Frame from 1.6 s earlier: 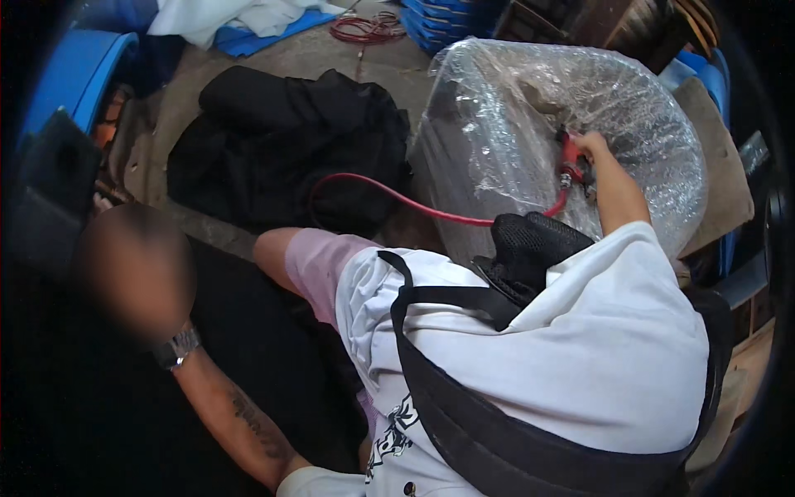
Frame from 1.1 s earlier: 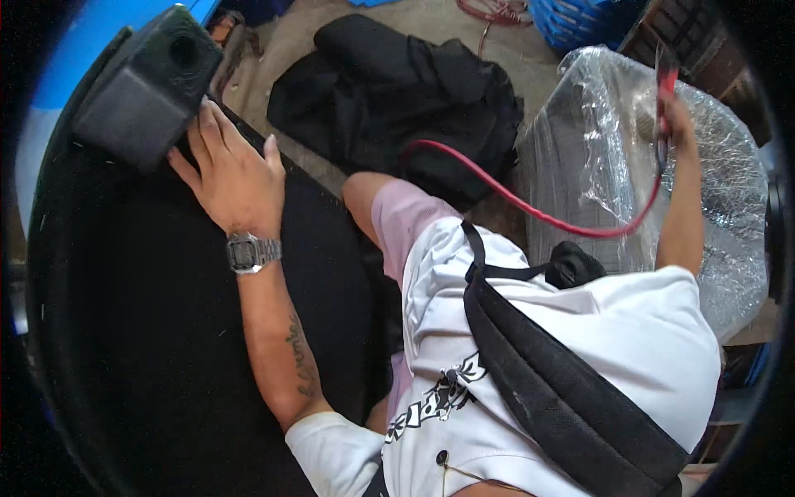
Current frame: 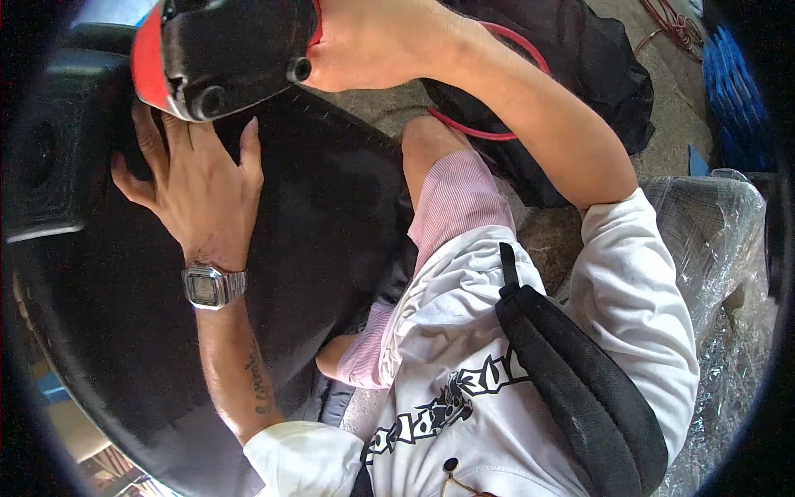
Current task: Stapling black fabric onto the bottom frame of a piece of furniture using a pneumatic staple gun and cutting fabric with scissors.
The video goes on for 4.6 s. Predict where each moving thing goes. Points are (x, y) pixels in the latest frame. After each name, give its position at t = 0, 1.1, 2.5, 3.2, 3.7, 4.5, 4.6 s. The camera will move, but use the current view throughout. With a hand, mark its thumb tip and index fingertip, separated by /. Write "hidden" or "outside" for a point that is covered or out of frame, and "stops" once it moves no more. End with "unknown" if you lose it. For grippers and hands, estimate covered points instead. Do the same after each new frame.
red pneumatic staple gun: (230, 56) (193, 212) hidden hidden hidden outside outside
left hand: (241, 125)/(195, 88) (267, 265)/(238, 229) (129, 457)/(111, 443) (102, 423)/(85, 395) unknown
right hand: (270, 48)/(275, 33) (213, 251)/(174, 216) unknown

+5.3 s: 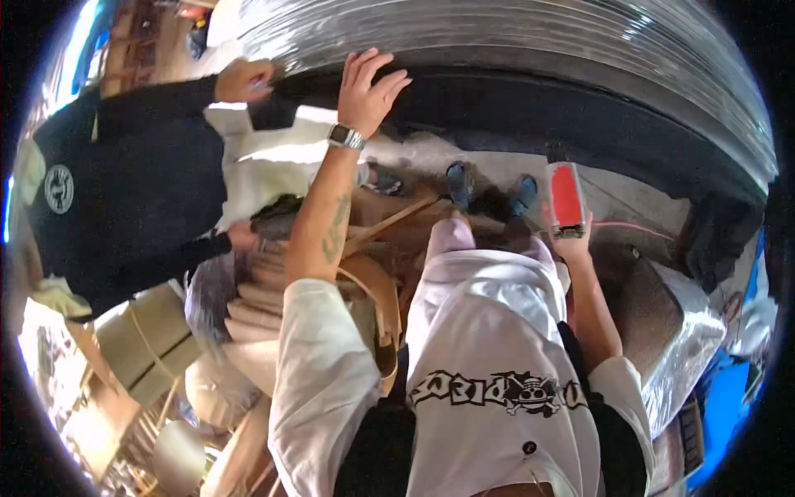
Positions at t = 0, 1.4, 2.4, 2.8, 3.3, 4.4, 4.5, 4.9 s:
red pneumatic staple gun: (565, 199) (349, 153) (504, 139) (485, 132) (480, 153) (475, 149) stops
black fabric cover sheet: (509, 118) (509, 118) (509, 118) (509, 118) (438, 118) (427, 121) (429, 128) (436, 137)
left hand: (398, 82)/(395, 73) (261, 92)/(253, 88) (326, 93)/(319, 89) (341, 97)/(334, 96) (344, 97)/(342, 100) (323, 99)/(315, 97) (331, 105)/(319, 101) (344, 114)/(341, 116)
right hand: (540, 214)/(554, 185) (325, 156)/(324, 132) (506, 150)/(511, 140) (490, 142)/(486, 131) (483, 161)/(484, 155) (477, 160)/(474, 148) stops

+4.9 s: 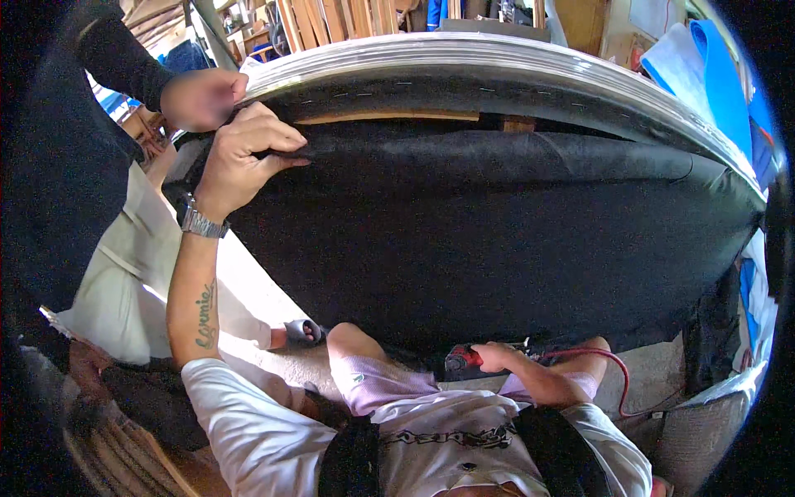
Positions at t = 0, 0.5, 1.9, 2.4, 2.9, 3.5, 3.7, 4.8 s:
red pneumatic staple gun: (467, 360) (489, 378) (484, 371) (484, 371) (484, 371) (484, 371) (484, 371) (489, 377)
black fabric cover sheet: (472, 242) (457, 229) (402, 281) (422, 271) (436, 266) (452, 248) (437, 241) (476, 235)
left hand: (296, 158)/(290, 148) (265, 162)/(262, 148) (231, 231)/(229, 228) (194, 193)/(183, 180) (206, 190)/(192, 179) (289, 142)/(284, 136) (290, 136)/(286, 130) (273, 101)/(272, 97)
right hand: (482, 365)/(477, 354) (465, 374)/(465, 361) (347, 202)/(356, 192) (350, 219)/(336, 183) (344, 185)/(350, 175) (338, 133)/(353, 125) (337, 117)/(344, 112) (462, 401)/(460, 394)

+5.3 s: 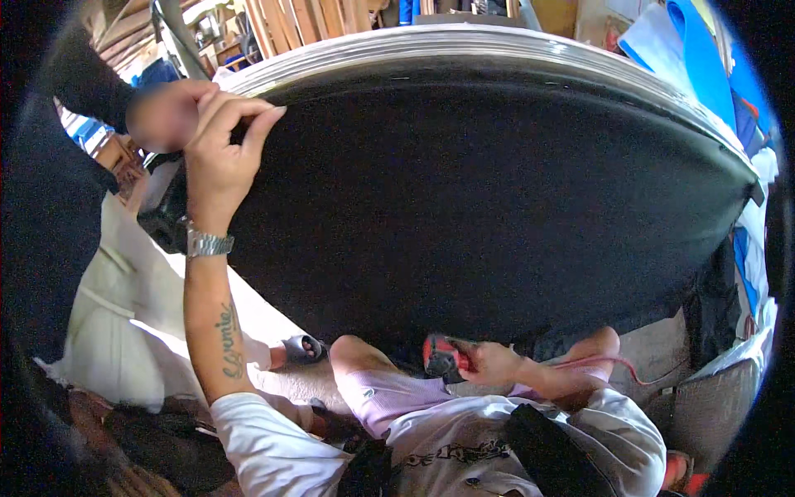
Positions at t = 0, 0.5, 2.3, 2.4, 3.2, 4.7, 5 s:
red pneumatic staple gun: (450, 357) (319, 233) (693, 207) (694, 206) (643, 191) (332, 160) (267, 169)
black fabric cover sheet: (466, 211) (490, 236) (601, 257) (599, 256) (559, 235) (353, 201) (353, 201)
left hand: (274, 114)/(261, 116) (275, 116)/(262, 116) (551, 120)/(534, 116) (551, 119)/(534, 115) (527, 108)/(509, 105) (158, 201)/(150, 189) (172, 191)/(165, 180)
right hand: (466, 376)/(461, 349) (353, 278)/(358, 178) (691, 200)/(687, 207) (692, 200)/(687, 207) (626, 199)/(624, 195) (330, 206)/(325, 164) (294, 193)/(301, 160)

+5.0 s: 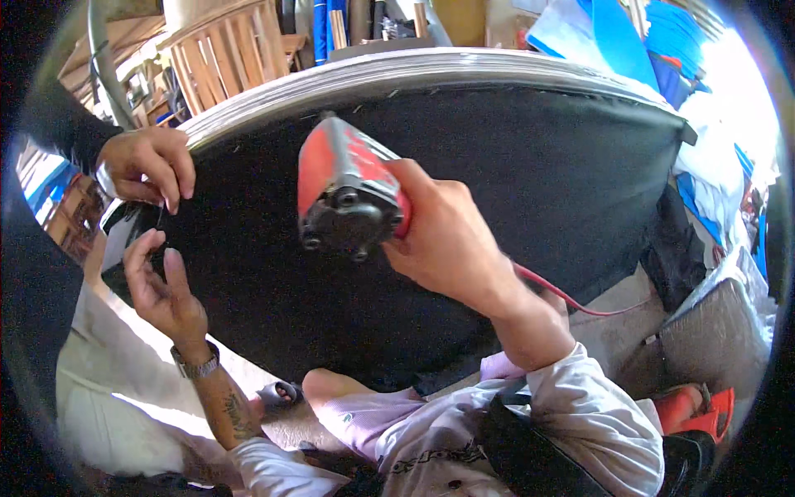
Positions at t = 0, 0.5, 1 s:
red pneumatic staple gun: (350, 193) (367, 230) (418, 278)
left hand: (169, 247)/(154, 232) (266, 199)/(266, 169) (197, 219)/(178, 201)
right hand: (387, 221)/(387, 178) (380, 278)/(370, 206) (417, 314)/(402, 267)

